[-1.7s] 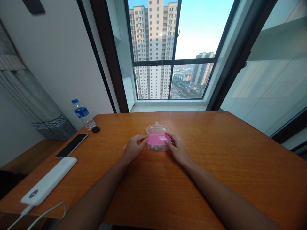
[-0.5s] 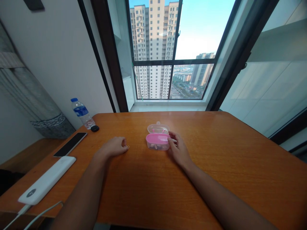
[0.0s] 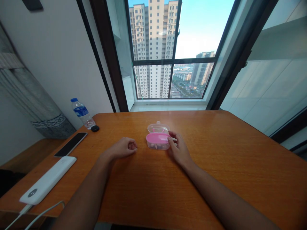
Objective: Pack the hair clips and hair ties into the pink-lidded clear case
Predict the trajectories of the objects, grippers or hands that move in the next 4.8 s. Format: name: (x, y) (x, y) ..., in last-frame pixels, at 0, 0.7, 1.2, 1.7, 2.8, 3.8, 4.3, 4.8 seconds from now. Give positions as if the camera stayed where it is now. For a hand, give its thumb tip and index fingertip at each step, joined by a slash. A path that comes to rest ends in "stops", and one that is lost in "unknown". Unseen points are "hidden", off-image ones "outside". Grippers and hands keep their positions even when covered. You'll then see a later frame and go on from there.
small pale hair tie: hidden hidden hidden hidden (138, 151) (154, 152) stops
left hand: (137, 151)/(137, 150) (139, 150)/(139, 149) (141, 150)/(140, 150) (143, 147)/(140, 149) (137, 149)/(135, 150) (155, 153)/(151, 150) stops
right hand: (169, 137)/(168, 133) (169, 138)/(168, 133) (169, 138)/(168, 133) (169, 138)/(168, 133) (169, 138)/(168, 133) (157, 158)/(154, 150) (157, 155)/(154, 151) (157, 154)/(155, 152)

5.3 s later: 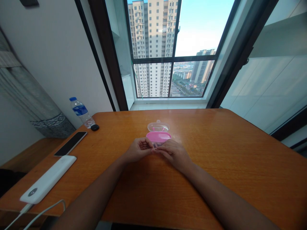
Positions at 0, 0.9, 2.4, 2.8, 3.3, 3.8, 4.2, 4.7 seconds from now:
small pale hair tie: (155, 150) (156, 153) (157, 151) (157, 148) (165, 139) (166, 138) hidden hidden
left hand: (155, 151)/(152, 148) (156, 153)/(152, 150) (155, 154)/(152, 150) (154, 150)/(151, 147) (150, 142)/(149, 142) (150, 144)/(153, 141) stops
right hand: (158, 151)/(154, 150) (157, 154)/(153, 150) (157, 154)/(155, 150) (160, 149)/(158, 146) (167, 139)/(168, 138) (168, 138)/(169, 137) (171, 141)/(167, 137) (171, 145)/(164, 139)

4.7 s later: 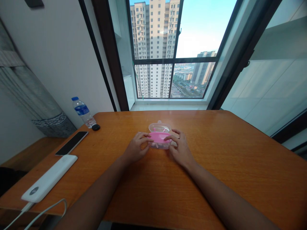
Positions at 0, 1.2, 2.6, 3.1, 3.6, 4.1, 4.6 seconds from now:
left hand: (150, 144)/(154, 142) (137, 150)/(136, 149) (140, 149)/(139, 150) (142, 152)/(141, 152) (135, 148)/(135, 150) (140, 147)/(138, 148) (142, 150)/(141, 150)

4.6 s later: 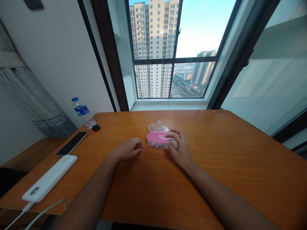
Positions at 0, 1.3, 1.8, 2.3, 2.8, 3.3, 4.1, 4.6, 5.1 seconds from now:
small pale hair tie: (142, 152) (156, 153) (160, 148) (160, 141) (159, 148) (158, 150) (169, 136) (169, 138) (168, 139)
left hand: (141, 150)/(141, 150) (157, 155)/(155, 154) (156, 151)/(153, 149) (153, 144)/(149, 142) (157, 150)/(154, 149) (157, 151)/(156, 151) (153, 145)/(149, 130) (156, 149)/(153, 132) (155, 149)/(153, 132)
right hand: (172, 144)/(166, 137) (161, 154)/(159, 151) (165, 146)/(163, 146) (166, 140)/(166, 144) (162, 148)/(160, 148) (161, 149)/(159, 150) (171, 136)/(170, 138) (172, 138)/(171, 140) (171, 138)/(170, 136)

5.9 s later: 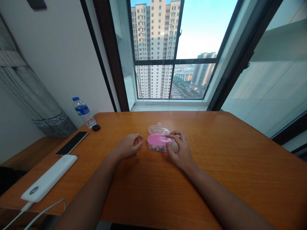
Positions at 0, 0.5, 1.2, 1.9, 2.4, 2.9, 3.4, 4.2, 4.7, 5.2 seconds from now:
small yellowish hair tie: (136, 156) (136, 156) (136, 156) (137, 158) (144, 157) (156, 161) (157, 160) (159, 148) (158, 146) (157, 151)
left hand: (143, 144)/(143, 140) (136, 153)/(134, 154) (138, 156)/(139, 155) (139, 162)/(141, 157) (144, 158)/(144, 156) (158, 163)/(152, 160) (157, 162)/(155, 159) (153, 149)/(149, 146) (153, 146)/(148, 144) (157, 154)/(154, 152)
right hand: (169, 144)/(166, 136) (168, 145)/(164, 141) (168, 145)/(163, 142) (168, 146)/(163, 143) (165, 152)/(160, 149) (157, 163)/(162, 163) (158, 164)/(157, 162) (162, 147)/(164, 145) (163, 146)/(163, 142) (162, 152)/(156, 150)

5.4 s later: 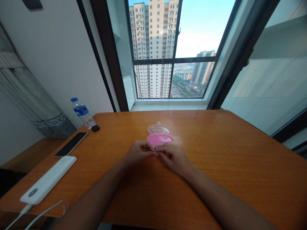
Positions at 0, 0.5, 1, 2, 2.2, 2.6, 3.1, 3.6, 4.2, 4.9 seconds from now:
clear case with pink lid: (159, 137) (159, 137) (159, 137) (153, 143) (153, 143) (153, 143) (154, 143) (153, 142) (158, 138) (157, 138)
small yellowish hair tie: (156, 153) (158, 151) (152, 146) (147, 141) (147, 141) (147, 141) (146, 141) hidden hidden hidden
left hand: (157, 154)/(153, 153) (157, 154)/(157, 152) (152, 147)/(152, 147) (145, 141)/(146, 141) (146, 141)/(146, 143) (146, 142)/(147, 141) (144, 141)/(146, 141) (144, 141)/(147, 140) (146, 143)/(151, 135) (130, 158)/(130, 158)
right hand: (161, 153)/(156, 152) (161, 153)/(158, 149) (164, 146)/(162, 141) (159, 154)/(159, 137) (160, 154)/(159, 137) (160, 154)/(158, 137) (160, 154)/(158, 137) (160, 153)/(159, 137) (164, 146)/(164, 134) (163, 151)/(157, 147)

